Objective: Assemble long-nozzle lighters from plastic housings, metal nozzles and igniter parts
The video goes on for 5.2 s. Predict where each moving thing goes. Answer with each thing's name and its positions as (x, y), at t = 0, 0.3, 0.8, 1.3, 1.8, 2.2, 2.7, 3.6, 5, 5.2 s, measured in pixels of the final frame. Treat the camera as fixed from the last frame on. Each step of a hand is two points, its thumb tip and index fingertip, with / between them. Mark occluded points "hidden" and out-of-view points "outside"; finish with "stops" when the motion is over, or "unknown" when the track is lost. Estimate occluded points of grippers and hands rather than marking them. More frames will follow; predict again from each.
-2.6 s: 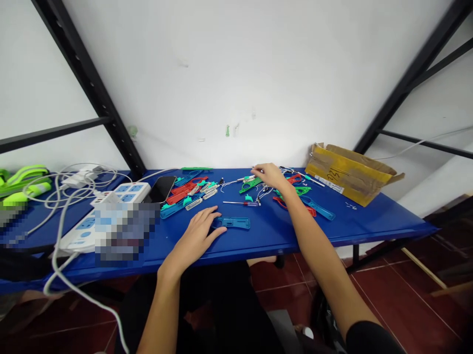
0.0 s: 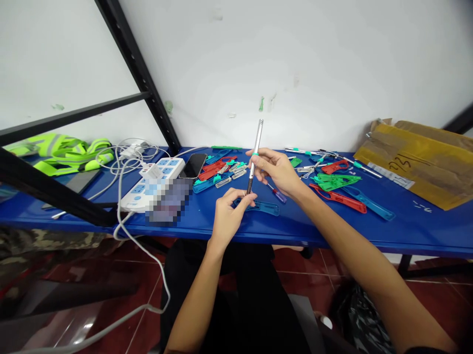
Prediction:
left hand: (254, 193)/(255, 202) (249, 191)/(256, 196) (247, 190)/(246, 187) (249, 190)/(246, 189) (245, 189)/(245, 182) (244, 188)/(244, 188) (243, 187)/(241, 185) (244, 188)/(237, 182) (237, 187)/(235, 184) (238, 187)/(235, 187)
right hand: (250, 157)/(247, 157) (252, 155)/(253, 158) (248, 165)/(249, 164) (244, 174)/(247, 168) (240, 183)/(244, 177) (242, 175)/(245, 170) (246, 171)/(247, 171) (250, 164)/(254, 164) (246, 167)/(250, 168) (243, 172)/(247, 173)

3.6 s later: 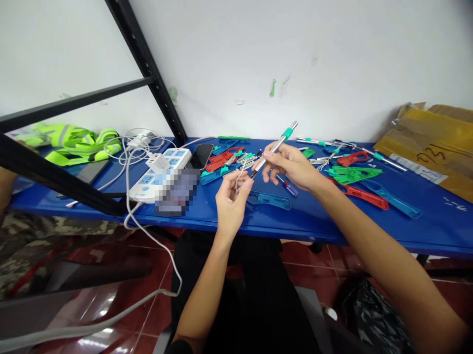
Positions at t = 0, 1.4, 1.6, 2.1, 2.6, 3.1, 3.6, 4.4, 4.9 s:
metal nozzle with green collar and wires: (276, 147) (275, 147) (273, 149) (271, 153) (277, 154) (297, 111) (248, 184) (240, 190) (238, 193)
left hand: (254, 180)/(247, 173) (247, 179)/(245, 176) (249, 179)/(245, 178) (249, 179)/(243, 180) (250, 178)/(242, 184) (238, 181)/(234, 174) (241, 193)/(231, 197) (238, 196)/(244, 192) (239, 196)/(245, 192)
right hand: (262, 153)/(265, 154) (258, 157)/(261, 158) (255, 162)/(258, 164) (252, 169)/(254, 171) (249, 182)/(248, 177) (279, 145)/(283, 149) (264, 186)/(268, 189) (264, 195)/(260, 175) (268, 185)/(269, 188)

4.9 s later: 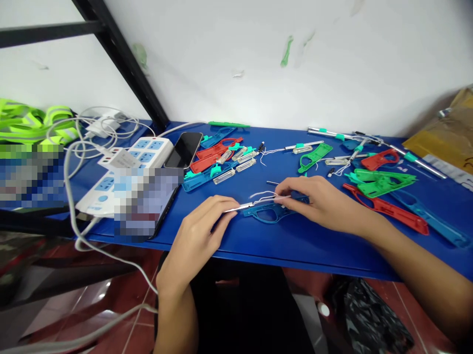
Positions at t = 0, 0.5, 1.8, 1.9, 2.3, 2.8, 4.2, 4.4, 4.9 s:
metal nozzle with green collar and wires: (233, 209) (228, 207) (220, 203) (220, 203) (221, 204) (224, 208) (206, 213) (209, 216) (216, 216)
left hand: (234, 214)/(242, 210) (232, 211)/(241, 204) (224, 204)/(232, 200) (225, 205)/(232, 200) (227, 207)/(235, 202) (231, 210)/(240, 205) (243, 211)/(240, 210) (246, 212)/(248, 204) (247, 215)/(254, 210)
right hand: (275, 200)/(276, 202) (274, 196)/(272, 197) (288, 189)/(278, 186) (288, 189)/(278, 186) (284, 192)/(274, 190) (282, 192)/(275, 193) (261, 217)/(258, 211) (262, 214)/(252, 207) (262, 211)/(262, 213)

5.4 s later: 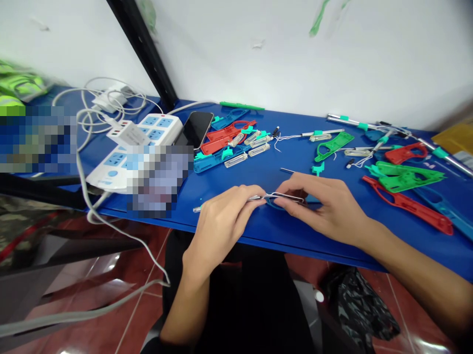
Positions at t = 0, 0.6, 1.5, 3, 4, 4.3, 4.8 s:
metal nozzle with green collar and wires: (230, 203) (235, 200) (241, 194) (230, 201) stops
left hand: (262, 200)/(266, 197) (275, 198)/(277, 195) (272, 196)/(277, 195) (263, 200)/(267, 199) (259, 198)/(268, 197) stops
right hand: (276, 201)/(275, 199) (283, 193)/(280, 197) (298, 193)/(291, 194) (285, 195)/(276, 197) (283, 196)/(277, 197) (282, 197)/(275, 196) (273, 197)/(268, 196)

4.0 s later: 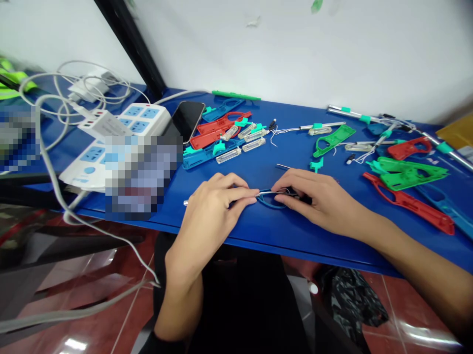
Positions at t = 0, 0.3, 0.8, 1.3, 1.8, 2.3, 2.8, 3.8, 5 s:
left hand: (252, 197)/(262, 195) (255, 197)/(264, 194) (255, 198)/(262, 194) (250, 193)/(260, 191) (255, 198)/(265, 196) (257, 198)/(269, 198) (260, 197)/(267, 195) (257, 197)/(261, 206) (256, 203)/(272, 197)
right hand: (278, 195)/(272, 196) (277, 196)/(269, 195) (267, 196)/(262, 194) (266, 192)/(260, 194) (268, 196)/(266, 197) (271, 196)/(269, 200) (267, 189)/(270, 200) (269, 204)/(262, 199) (268, 207)/(265, 199)

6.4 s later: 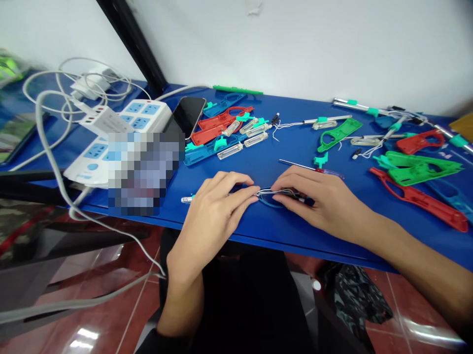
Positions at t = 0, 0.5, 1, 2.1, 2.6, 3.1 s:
left hand: (256, 199)/(263, 192) (253, 197)/(256, 190) (252, 193)/(255, 195) (251, 194)/(267, 185) (246, 195)/(268, 189) (245, 195)/(267, 190)
right hand: (278, 196)/(272, 197) (277, 197)/(271, 197) (276, 198)/(269, 198) (295, 193)/(287, 199) (301, 191)/(294, 197) (298, 194)/(296, 197)

